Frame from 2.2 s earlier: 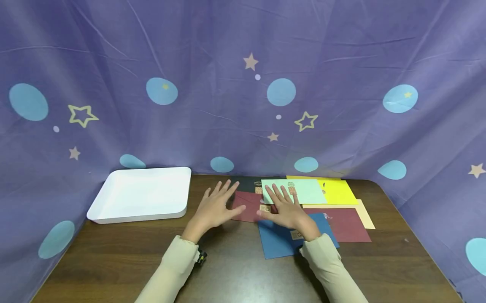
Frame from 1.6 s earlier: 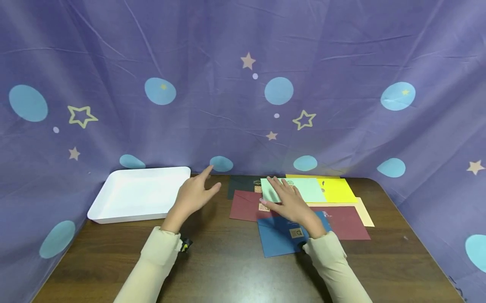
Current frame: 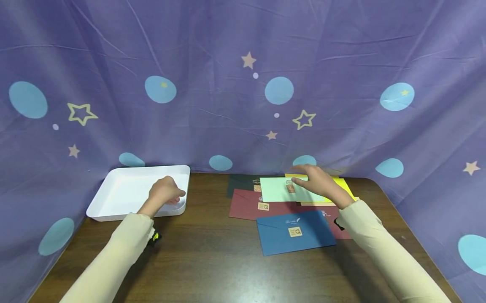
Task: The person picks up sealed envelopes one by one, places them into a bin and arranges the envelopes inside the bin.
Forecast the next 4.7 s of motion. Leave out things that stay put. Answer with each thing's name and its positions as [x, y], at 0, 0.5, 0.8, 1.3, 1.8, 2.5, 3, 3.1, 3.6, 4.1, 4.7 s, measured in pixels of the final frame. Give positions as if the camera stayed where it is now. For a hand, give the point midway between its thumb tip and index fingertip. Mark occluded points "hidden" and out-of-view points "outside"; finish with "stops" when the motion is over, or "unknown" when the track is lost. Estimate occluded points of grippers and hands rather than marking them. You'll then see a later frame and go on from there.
white plastic tray: [141, 193] [141, 193] [144, 194] [160, 198] [175, 202] [181, 203] stops
left hand: [175, 197] [179, 201] [181, 202] [197, 210] [213, 215] [221, 216] [205, 200] [200, 198] [180, 188] [156, 180] [134, 192]
right hand: [286, 174] [295, 170] [298, 170] [299, 170] [296, 170] [294, 183] [293, 194] [292, 196] [287, 205] [287, 212] [288, 220]

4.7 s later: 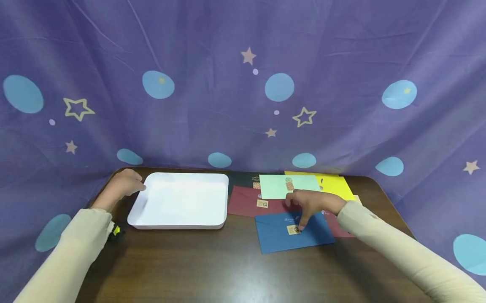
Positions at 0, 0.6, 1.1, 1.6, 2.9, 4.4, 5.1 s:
right hand: [287, 218] [291, 220] [293, 222] [294, 221] [297, 223] [301, 215] [308, 213]

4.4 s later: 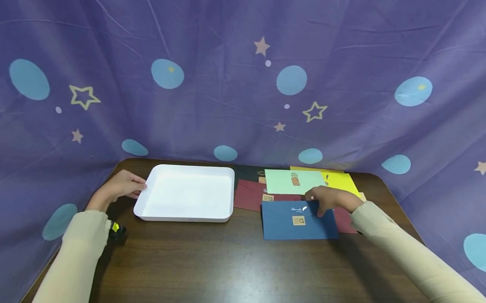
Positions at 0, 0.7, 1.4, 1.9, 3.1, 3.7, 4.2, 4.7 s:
blue envelope: [299, 221] [298, 219] [296, 216] [294, 215] [289, 209] [279, 190] [258, 183] [240, 186]
right hand: [307, 211] [314, 209] [315, 204] [310, 202] [312, 190] [308, 179] [291, 172] [271, 172]

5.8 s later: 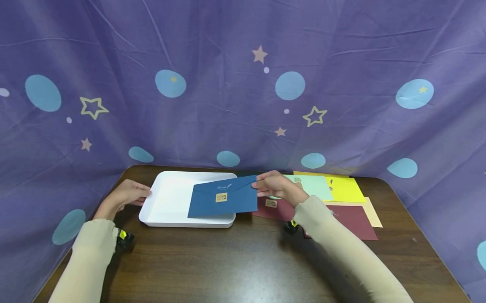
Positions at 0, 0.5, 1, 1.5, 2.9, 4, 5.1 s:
blue envelope: [222, 197] [218, 198] [211, 201] [203, 200] [189, 198] [189, 201] [189, 203]
right hand: [249, 181] [245, 185] [235, 191] [228, 190] [216, 187] stops

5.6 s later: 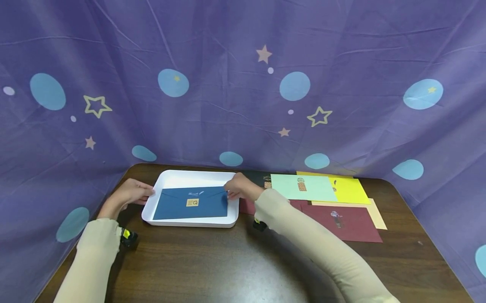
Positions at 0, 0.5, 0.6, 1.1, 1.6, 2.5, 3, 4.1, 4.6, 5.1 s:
right hand: [222, 187] [222, 186] [222, 187] [227, 186] [246, 187] [295, 197] [318, 210] [334, 217] stops

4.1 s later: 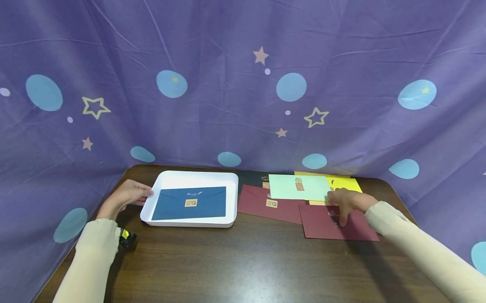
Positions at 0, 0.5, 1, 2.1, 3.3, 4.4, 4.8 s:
maroon envelope with flower print: [337, 222] [337, 222] [338, 222] [338, 221] [334, 219] [316, 206] [303, 198]
right hand: [331, 216] [332, 217] [332, 217] [340, 210] [341, 203] [326, 195] [315, 189]

